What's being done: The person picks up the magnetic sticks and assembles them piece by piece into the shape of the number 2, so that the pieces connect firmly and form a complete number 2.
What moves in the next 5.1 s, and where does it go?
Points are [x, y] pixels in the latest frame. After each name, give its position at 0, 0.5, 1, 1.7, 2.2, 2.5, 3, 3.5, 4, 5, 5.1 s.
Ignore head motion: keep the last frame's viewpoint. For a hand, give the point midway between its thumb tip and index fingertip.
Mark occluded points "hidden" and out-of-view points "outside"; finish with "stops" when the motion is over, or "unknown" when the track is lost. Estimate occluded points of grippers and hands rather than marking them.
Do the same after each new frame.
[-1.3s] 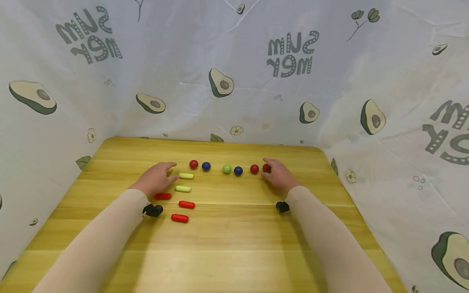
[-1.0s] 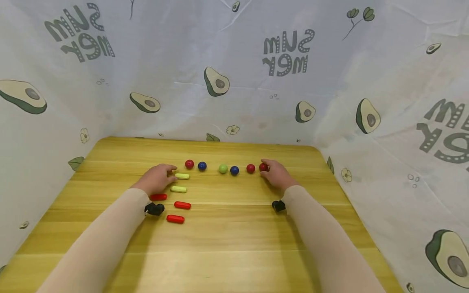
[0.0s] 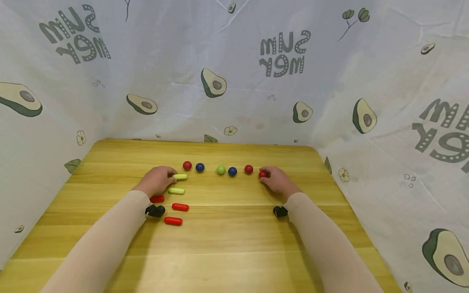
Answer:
red magnetic ball: [262, 175] [257, 178] [251, 180] [248, 182] [245, 183] [244, 183] [244, 183] [247, 182] [248, 182] stops
yellow-green magnetic stick: [180, 177] [189, 178] [208, 180] [226, 182] [232, 183] [233, 183] [233, 183] [236, 183] [237, 183] stops
left hand: [184, 178] [194, 180] [212, 182] [230, 184] [237, 185] [239, 185] [238, 184] [223, 173] [203, 163] [190, 165] [191, 165]
right hand: [268, 175] [264, 179] [257, 182] [253, 183] [250, 185] [250, 185] [250, 185] [252, 183] [254, 183] stops

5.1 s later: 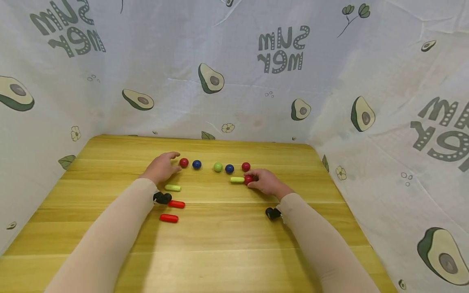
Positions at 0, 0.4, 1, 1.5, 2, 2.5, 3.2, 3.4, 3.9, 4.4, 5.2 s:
red magnetic ball: [184, 163] [184, 162] [184, 163] [181, 165] [190, 172] [202, 178] [215, 179] [217, 179] [222, 180] [227, 179] [227, 180]
left hand: [188, 162] [193, 162] [193, 163] [191, 165] [201, 174] [212, 178] [225, 180] [228, 180] [233, 180] [237, 180] [237, 180]

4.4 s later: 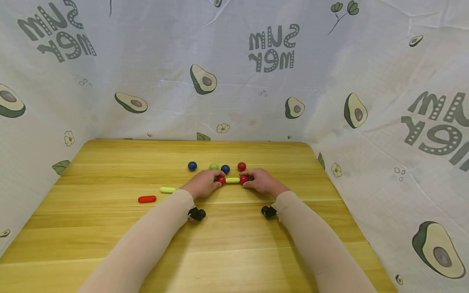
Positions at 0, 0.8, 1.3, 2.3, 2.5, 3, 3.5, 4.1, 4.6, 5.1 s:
red magnetic ball: [244, 180] [244, 179] [244, 179] [244, 179] [244, 179] [243, 178] [237, 179] [234, 179] stops
yellow-green magnetic stick: [232, 180] [232, 180] [232, 180] [232, 180] [232, 180] [232, 180] [232, 180] [222, 180] stops
red magnetic ball: [221, 180] [221, 180] [219, 180] [219, 180] [219, 180] [219, 180] [219, 180] [210, 180] stops
left hand: [232, 180] [232, 180] [218, 175] [168, 179] [167, 180] [168, 184] [171, 189] stops

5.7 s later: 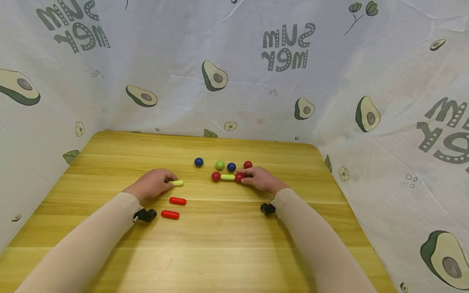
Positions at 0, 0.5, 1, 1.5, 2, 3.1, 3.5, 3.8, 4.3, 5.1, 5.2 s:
yellow-green magnetic stick: [176, 183] [176, 183] [176, 183] [177, 183] [178, 182] [203, 186] [215, 188] [221, 191] [229, 190] [233, 186] [233, 186]
left hand: [183, 185] [183, 185] [184, 185] [185, 185] [185, 185] [211, 188] [225, 190] [230, 193] [237, 193] [242, 189] [242, 189]

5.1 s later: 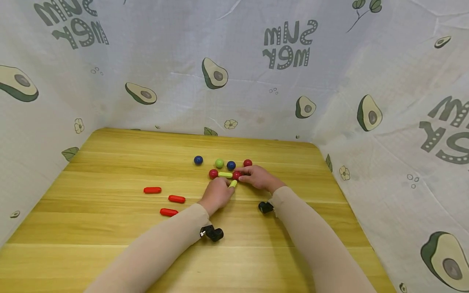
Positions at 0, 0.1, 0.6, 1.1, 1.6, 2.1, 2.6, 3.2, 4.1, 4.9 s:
left hand: [241, 188] [242, 188] [246, 191] [245, 190] [246, 191] [245, 191] [236, 186] [212, 170] [209, 160] [208, 161]

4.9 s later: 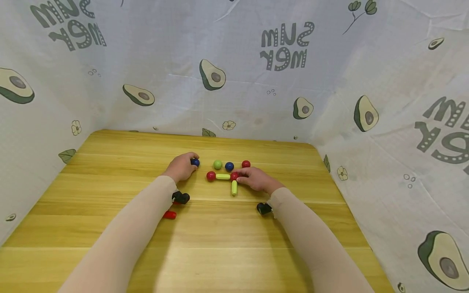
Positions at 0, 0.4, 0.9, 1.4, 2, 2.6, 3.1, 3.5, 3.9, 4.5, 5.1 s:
blue magnetic ball: [195, 163] [194, 162] [195, 171] [204, 186] [212, 196] [219, 199] [226, 200] [229, 200] [232, 199] stops
left hand: [206, 162] [205, 162] [206, 172] [215, 188] [224, 198] [231, 201] [237, 202] [241, 202] [243, 202] stops

